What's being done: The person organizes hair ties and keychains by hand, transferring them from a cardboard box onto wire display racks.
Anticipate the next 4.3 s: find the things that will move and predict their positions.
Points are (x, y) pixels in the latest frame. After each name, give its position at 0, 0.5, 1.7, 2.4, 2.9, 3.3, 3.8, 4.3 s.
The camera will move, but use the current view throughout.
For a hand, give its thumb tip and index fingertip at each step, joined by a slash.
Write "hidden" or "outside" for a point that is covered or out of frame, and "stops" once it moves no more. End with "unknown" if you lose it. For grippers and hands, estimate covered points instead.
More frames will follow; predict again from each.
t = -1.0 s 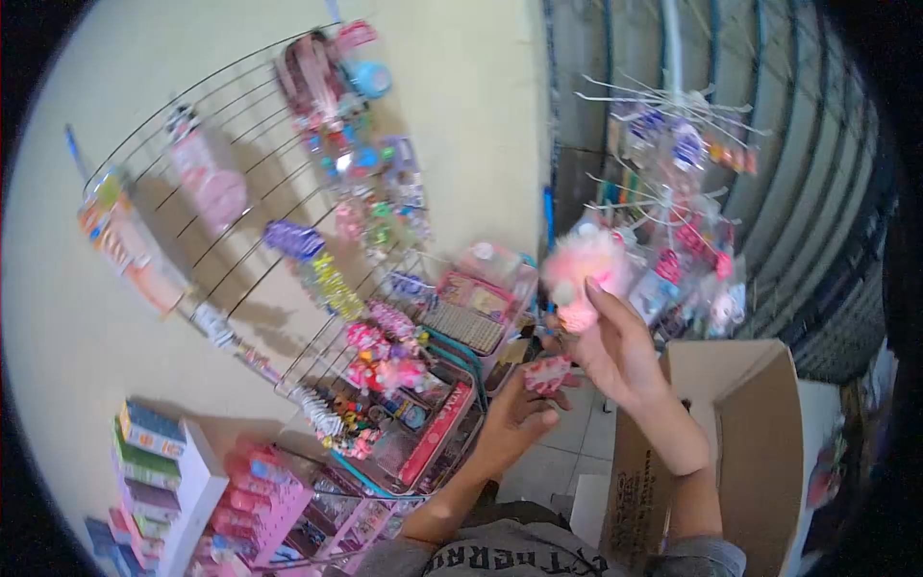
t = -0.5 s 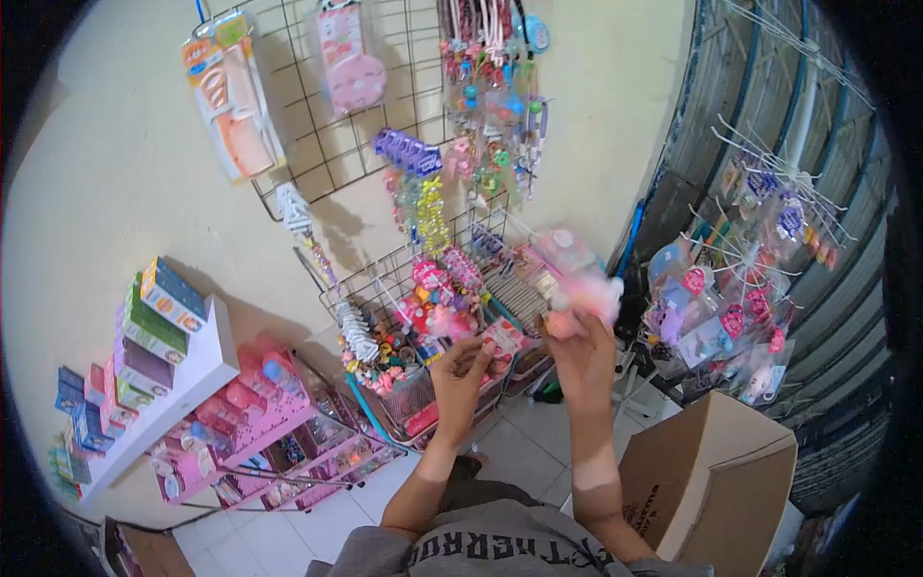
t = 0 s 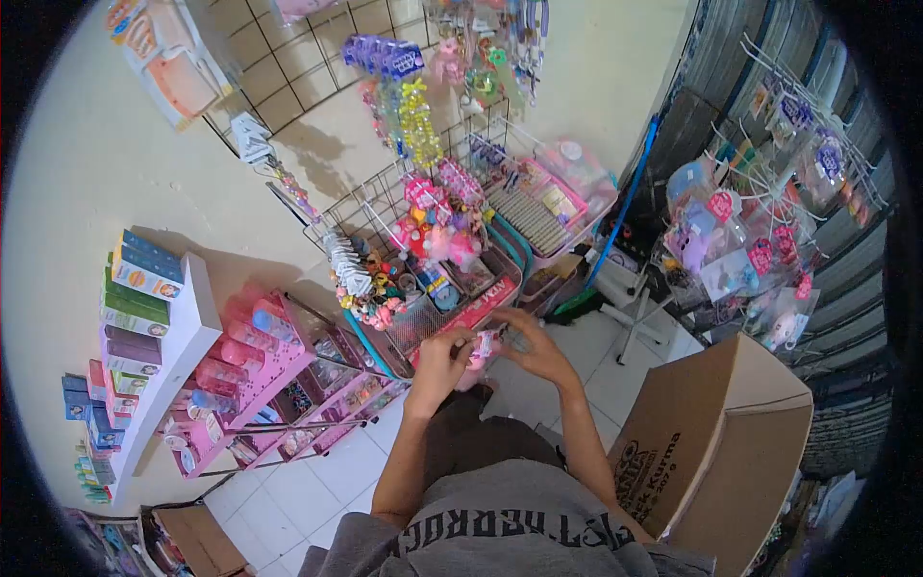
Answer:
fluffy pink pom-pom accessory: (470, 375) (467, 291) (467, 291) hidden hidden hidden hidden hidden
small pink carded hair ties: (483, 348) (456, 247) (442, 209) hidden hidden hidden hidden hidden
clear packet of pink beads with flower: hidden hidden hidden (698, 494) (646, 462) (739, 499) (764, 418) (685, 335)
purple-topped packet of colorful hair ties: hidden hidden hidden hidden hidden hidden (648, 449) (683, 453)
left hand: (471, 344)/(470, 336) (437, 257)/(455, 256) (433, 216)/(425, 220) (794, 455)/(798, 448) (666, 443)/(659, 430) (764, 497)/(738, 504) (758, 452)/(765, 428) (695, 367)/(692, 339)
right hand: (496, 343)/(503, 312) (479, 254)/(479, 248) (448, 224)/(461, 218) (745, 471)/(746, 466) (645, 469)/(654, 469) (743, 512)/(750, 511) (643, 454)/(662, 444) (684, 459)/(680, 460)

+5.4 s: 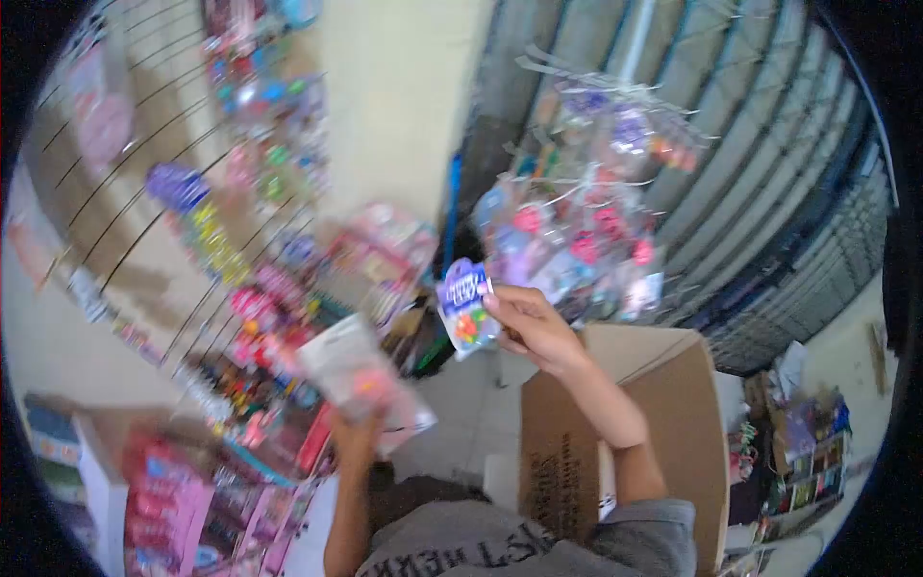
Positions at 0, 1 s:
clear packet of pink beads with flower: (368, 384) (452, 179)
purple-topped packet of colorful hair ties: (466, 307) (535, 105)
left hand: (372, 402)/(349, 389) (435, 159)/(449, 160)
right hand: (491, 304)/(473, 303) (559, 115)/(563, 111)

